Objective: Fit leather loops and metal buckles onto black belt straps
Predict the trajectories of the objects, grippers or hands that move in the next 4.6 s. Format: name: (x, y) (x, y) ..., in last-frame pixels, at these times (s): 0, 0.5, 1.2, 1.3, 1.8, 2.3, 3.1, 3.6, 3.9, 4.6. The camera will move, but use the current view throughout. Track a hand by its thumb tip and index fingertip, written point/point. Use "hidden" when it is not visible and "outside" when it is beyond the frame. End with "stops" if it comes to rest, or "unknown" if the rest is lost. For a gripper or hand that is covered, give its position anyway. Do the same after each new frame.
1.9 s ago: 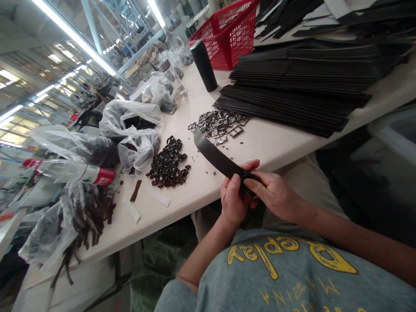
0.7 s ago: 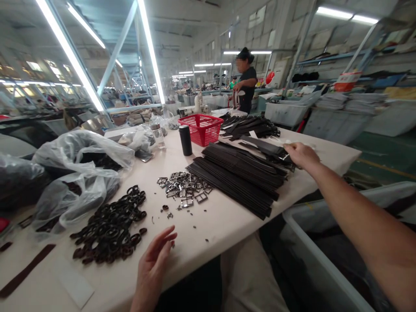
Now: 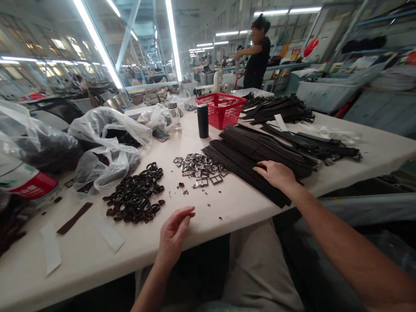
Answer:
black belt strap: (255, 167) (259, 162) (244, 232) (244, 235) (229, 242) (229, 243) (241, 220) stops
left hand: (189, 216)/(192, 209) (201, 216)/(205, 209) (188, 218)/(194, 214) (197, 223)/(205, 218) (203, 230)/(209, 220) (215, 240)/(219, 238) (174, 205)/(175, 208) (161, 199)/(161, 199) (154, 188)/(157, 182) (159, 190)/(161, 185)
right hand: (255, 167)/(257, 166) (263, 172)/(267, 159) (258, 238)/(252, 212) (238, 242)/(234, 218) (215, 243)/(214, 234) (218, 238)/(219, 242) (230, 216)/(231, 213) stops

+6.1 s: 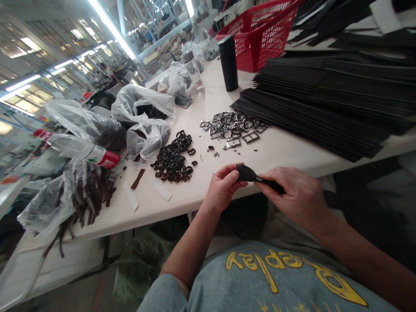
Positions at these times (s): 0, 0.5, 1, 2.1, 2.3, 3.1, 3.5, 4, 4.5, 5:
black belt strap: (274, 185) (275, 198) (273, 188) (278, 193) (282, 188) (290, 184) (291, 183) (279, 176) (279, 178) (285, 179)
dark leather loop: (239, 167) (243, 188) (259, 179) hidden hidden hidden hidden hidden hidden hidden
metal buckle: hidden hidden hidden (234, 142) (234, 142) (234, 142) (237, 140) (258, 154) (259, 163) (275, 173)
left hand: (238, 172)/(240, 166) (247, 173)/(247, 182) (253, 177)/(258, 169) (260, 182)/(252, 175) (253, 168)/(251, 163) (231, 143)/(235, 145) (234, 139)/(235, 142) (255, 147)/(251, 150) (256, 160)/(252, 164) (269, 171)/(264, 174)
right hand: (260, 180)/(261, 184) (259, 193)/(258, 194) (262, 185)/(261, 181) (265, 194)/(264, 181) (272, 189)/(271, 177) (277, 185)/(276, 174) (277, 183)/(276, 174) (268, 179)/(271, 171) (268, 179)/(272, 170) (268, 181)/(271, 175)

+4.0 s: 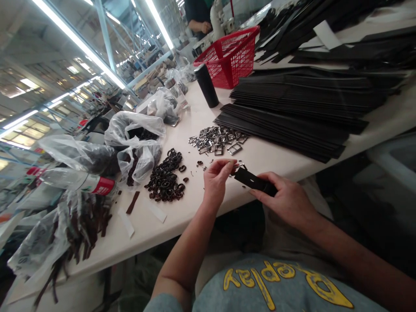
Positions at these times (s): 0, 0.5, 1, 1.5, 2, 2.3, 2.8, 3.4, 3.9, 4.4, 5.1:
black belt strap: (263, 185) (263, 186) (266, 188) (263, 191) (261, 199) (258, 200) (259, 207) (263, 207) (267, 221) (260, 217) (260, 222)
metal buckle: (238, 166) (239, 176) (257, 183) (257, 187) (256, 189) (254, 192) (255, 200) (257, 206) (258, 219) (255, 217) (253, 209)
left hand: (233, 161)/(232, 164) (236, 173)/(235, 176) (249, 182)/(247, 185) (248, 185)/(246, 189) (249, 188)/(233, 168) (247, 190)/(246, 186) (244, 198)/(247, 191) (247, 210)/(247, 204) (250, 227)/(244, 216) (245, 216)/(244, 214) (245, 210)/(245, 208)
right hand: (253, 189)/(255, 180) (253, 189)/(257, 179) (253, 191)/(256, 184) (260, 195)/(255, 196) (255, 195)/(253, 195) (251, 196)/(253, 198) (253, 205)/(252, 203) (261, 212)/(257, 210) (263, 225)/(260, 224) (258, 221)/(261, 226) (253, 214)/(259, 220)

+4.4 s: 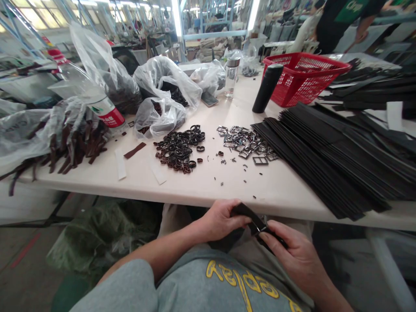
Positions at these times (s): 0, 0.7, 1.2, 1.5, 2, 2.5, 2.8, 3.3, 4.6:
black belt strap: (265, 231) (264, 234) (266, 232) (265, 231) (255, 236) (277, 230) (246, 172) (251, 170) (253, 162)
dark leather loop: hidden hidden hidden hidden (252, 235) (248, 202) (245, 185) (251, 185) (257, 179)
metal buckle: (260, 228) (262, 221) (259, 220) (252, 214) (232, 223) (240, 210) (245, 202) (250, 201) (260, 191)
left hand: (252, 222)/(249, 219) (256, 217)/(253, 215) (265, 240)/(260, 206) (256, 225)/(255, 207) (233, 227)/(228, 212) (248, 248)/(249, 249) (249, 210)/(248, 210) (252, 209)/(251, 207) (206, 150)/(207, 152)
right hand: (262, 232)/(259, 237) (260, 224)/(260, 231) (257, 227)/(257, 232) (257, 226)/(259, 236) (263, 241)/(254, 230) (279, 213)/(267, 214) (281, 191)/(272, 185) (253, 205)/(238, 198) (257, 182)/(250, 186)

